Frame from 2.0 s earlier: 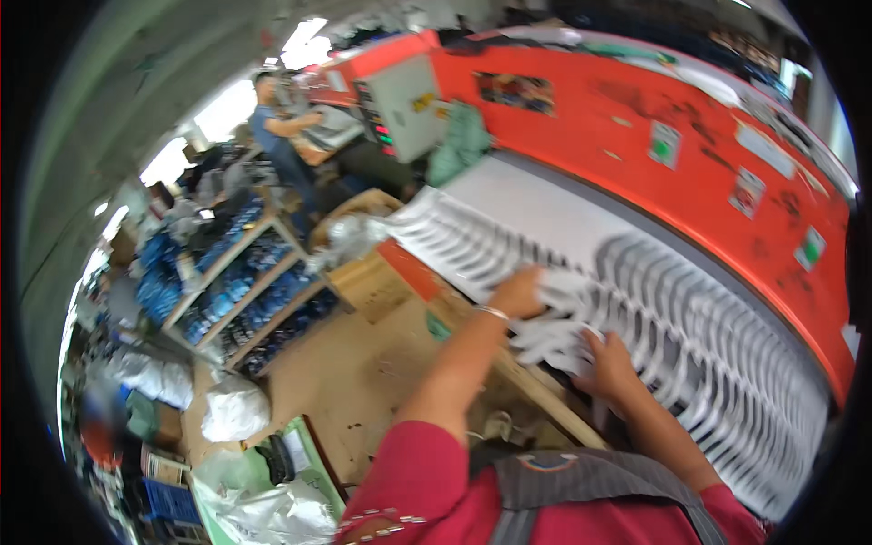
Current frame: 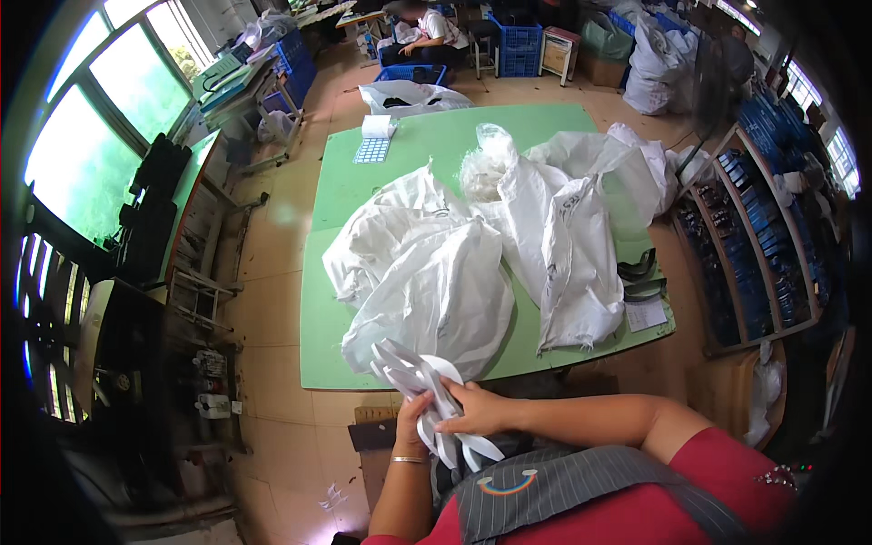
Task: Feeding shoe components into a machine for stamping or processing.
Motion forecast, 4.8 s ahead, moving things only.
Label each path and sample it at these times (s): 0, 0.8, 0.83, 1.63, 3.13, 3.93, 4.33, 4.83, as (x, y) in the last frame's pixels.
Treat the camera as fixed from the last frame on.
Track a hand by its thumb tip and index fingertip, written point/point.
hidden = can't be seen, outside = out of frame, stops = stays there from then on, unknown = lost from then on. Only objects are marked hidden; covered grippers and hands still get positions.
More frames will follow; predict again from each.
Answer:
bundle of white curved cut pieces: (433, 402) (455, 315) (454, 316) hidden hidden hidden hidden hidden
white woven sack: (416, 279) (411, 250) (413, 250) (420, 250) (433, 268) (495, 264) hidden hidden
left hand: (426, 397)/(428, 376) (403, 296)/(373, 291) (398, 302)/(367, 298) (408, 342)/(420, 345) (430, 359)/(391, 322) (434, 295)/(405, 283) (538, 253)/(515, 234) (719, 531)/(727, 526)
right hand: (436, 427)/(445, 376) (460, 314)/(459, 319) (457, 314)/(457, 319) (399, 312)/(408, 310) (444, 317)/(444, 298) (527, 312)/(533, 308) outside outside

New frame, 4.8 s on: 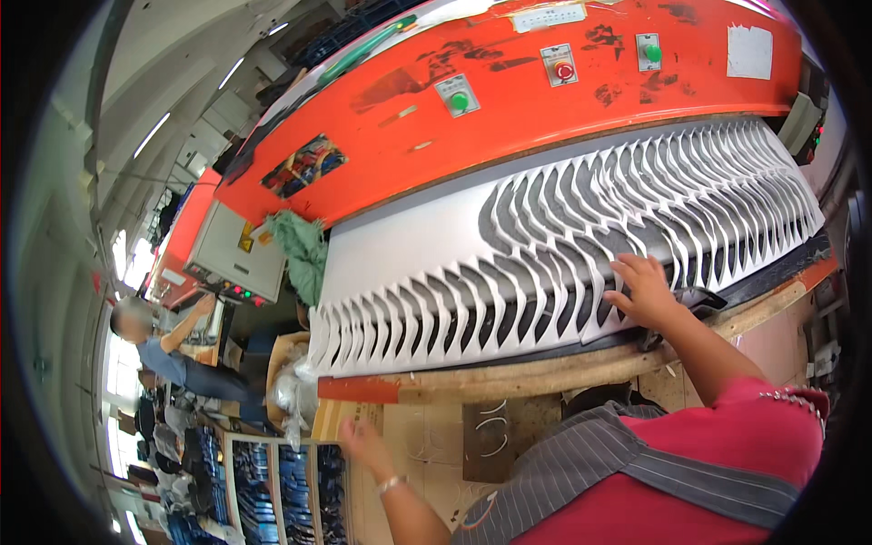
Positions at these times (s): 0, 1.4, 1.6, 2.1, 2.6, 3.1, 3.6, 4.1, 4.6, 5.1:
curved metal cutting die: (689, 307) (496, 233) (456, 208) (463, 222) (466, 220) (467, 220) (469, 228) (472, 230) (475, 232) (478, 233)
white sheet with curved cutouts: (572, 245) (572, 245) (572, 245) (572, 245) (572, 245) (556, 271) stops
left hand: (362, 423)/(351, 418) (445, 346)/(438, 315) (424, 329)/(414, 298) (457, 219)/(457, 208) (458, 214)/(460, 201) (458, 215)/(460, 200) (440, 213)/(442, 214) (502, 183)/(499, 201) (470, 357)/(467, 360) (470, 380)/(466, 384)
right hand: (611, 300)/(618, 266) (489, 239)/(498, 219) (457, 237)/(459, 230) (480, 262)/(490, 231) (486, 262)/(490, 236) (489, 262)/(490, 235) (516, 224)/(543, 182) (728, 97)/(750, 102) (601, 171)/(603, 148) (486, 259)/(497, 227)

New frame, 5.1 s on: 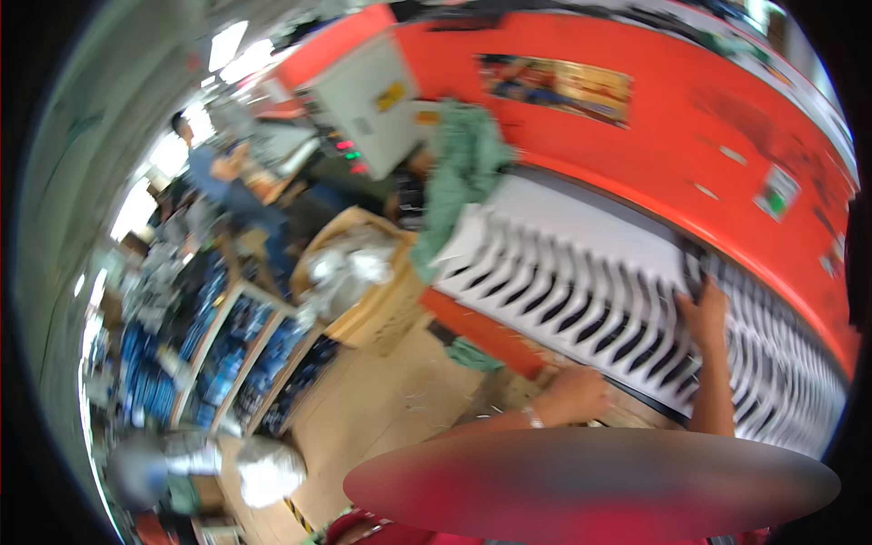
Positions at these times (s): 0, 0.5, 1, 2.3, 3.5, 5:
curved metal cutting die: (695, 270) (706, 255) (671, 251) hidden (681, 245) (663, 386)
left hand: (604, 400)/(592, 398) (624, 278)/(625, 279) (670, 247)/(671, 227) (796, 244)/(784, 249) (598, 382)/(592, 380) (588, 291)/(593, 255)
right hand: (687, 298)/(710, 278) (707, 267)/(712, 272) (667, 292)/(692, 269) unknown

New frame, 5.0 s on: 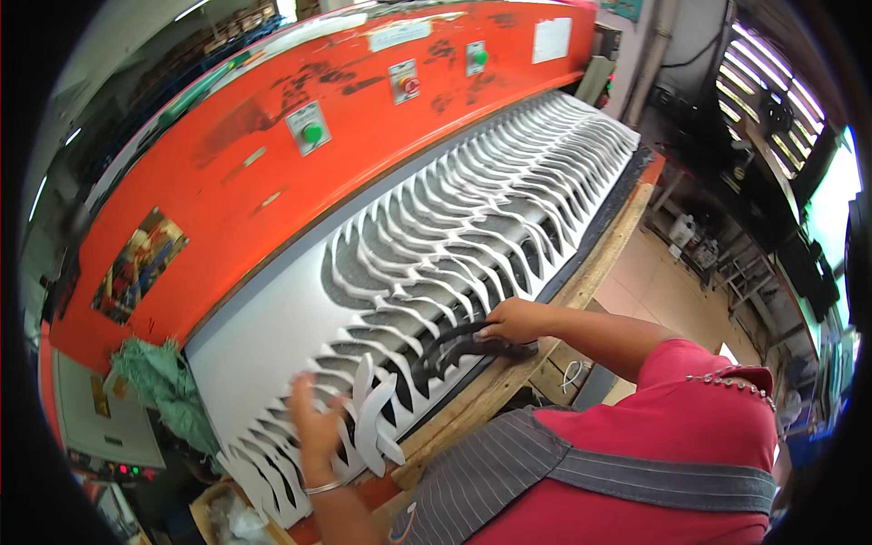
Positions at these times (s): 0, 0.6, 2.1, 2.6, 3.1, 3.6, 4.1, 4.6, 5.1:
curved metal cutting die: (463, 346) (456, 371) (475, 343) (460, 250) (328, 267) (322, 280) (324, 281) (334, 283) (338, 283)
white sheet with curved cutouts: (422, 272) (449, 258) (413, 277) (413, 277) (413, 277) (413, 277) (413, 277) (427, 271) (433, 311)
small stack of white curved pieces: (373, 416) hidden (381, 369) (406, 364) (392, 366) stops
left hand: (332, 401)/(300, 378) (221, 416)/(212, 429) (394, 391)/(355, 365) (422, 380)/(391, 346) (320, 304)/(302, 298) (318, 289)/(309, 271) (322, 287)/(307, 270) (315, 279)/(307, 273) (407, 152)/(401, 179)
right hand: (477, 340)/(490, 338) (424, 209)/(435, 204) (498, 337)/(492, 307) (466, 272)/(458, 251) (349, 302)/(339, 283) (365, 308)/(355, 278) (368, 309)/(357, 280) (370, 305)/(362, 262) (544, 52)/(565, 64)

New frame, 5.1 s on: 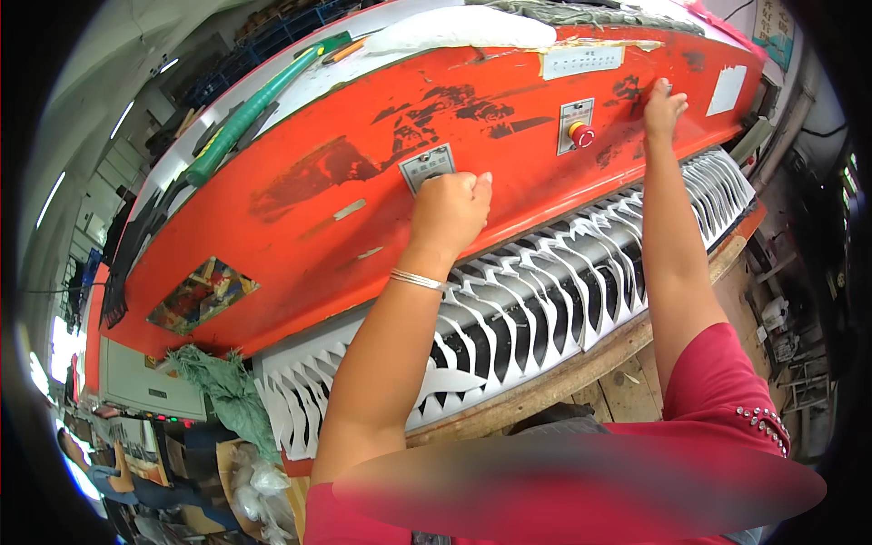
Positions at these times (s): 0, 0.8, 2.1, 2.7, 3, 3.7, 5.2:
curved metal cutting die: (404, 294) (408, 305) (379, 334) (382, 336) (383, 343) (386, 357) (407, 527)
left hand: (489, 183)/(481, 210) (457, 429)/(449, 429) (380, 351)/(366, 323) (522, 226)/(516, 229) (514, 266)/(506, 277) (481, 437)/(473, 438) (422, 534)/(416, 516)
right hand: (661, 79)/(683, 95) (428, 357)/(435, 321) (420, 389)/(418, 358) (673, 95)/(680, 109) (691, 118)/(693, 104) (404, 343)/(397, 312) (439, 512)/(435, 512)

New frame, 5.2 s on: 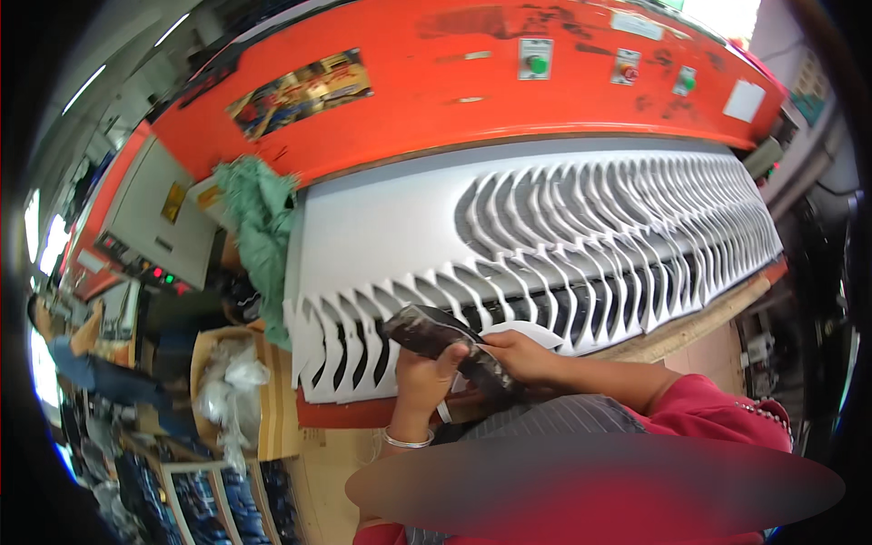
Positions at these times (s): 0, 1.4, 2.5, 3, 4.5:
curved metal cutting die: (447, 346) (434, 211) (472, 204) (472, 204) (422, 269)
left hand: (469, 347)/(457, 340) (428, 224)/(413, 205) (431, 191)/(422, 189) (628, 148)/(610, 162) (415, 278)/(396, 254)
right hand: (473, 349)/(465, 357) (458, 269)/(465, 232) (530, 222)/(554, 176) (755, 134)/(751, 138) (445, 327)/(455, 288)

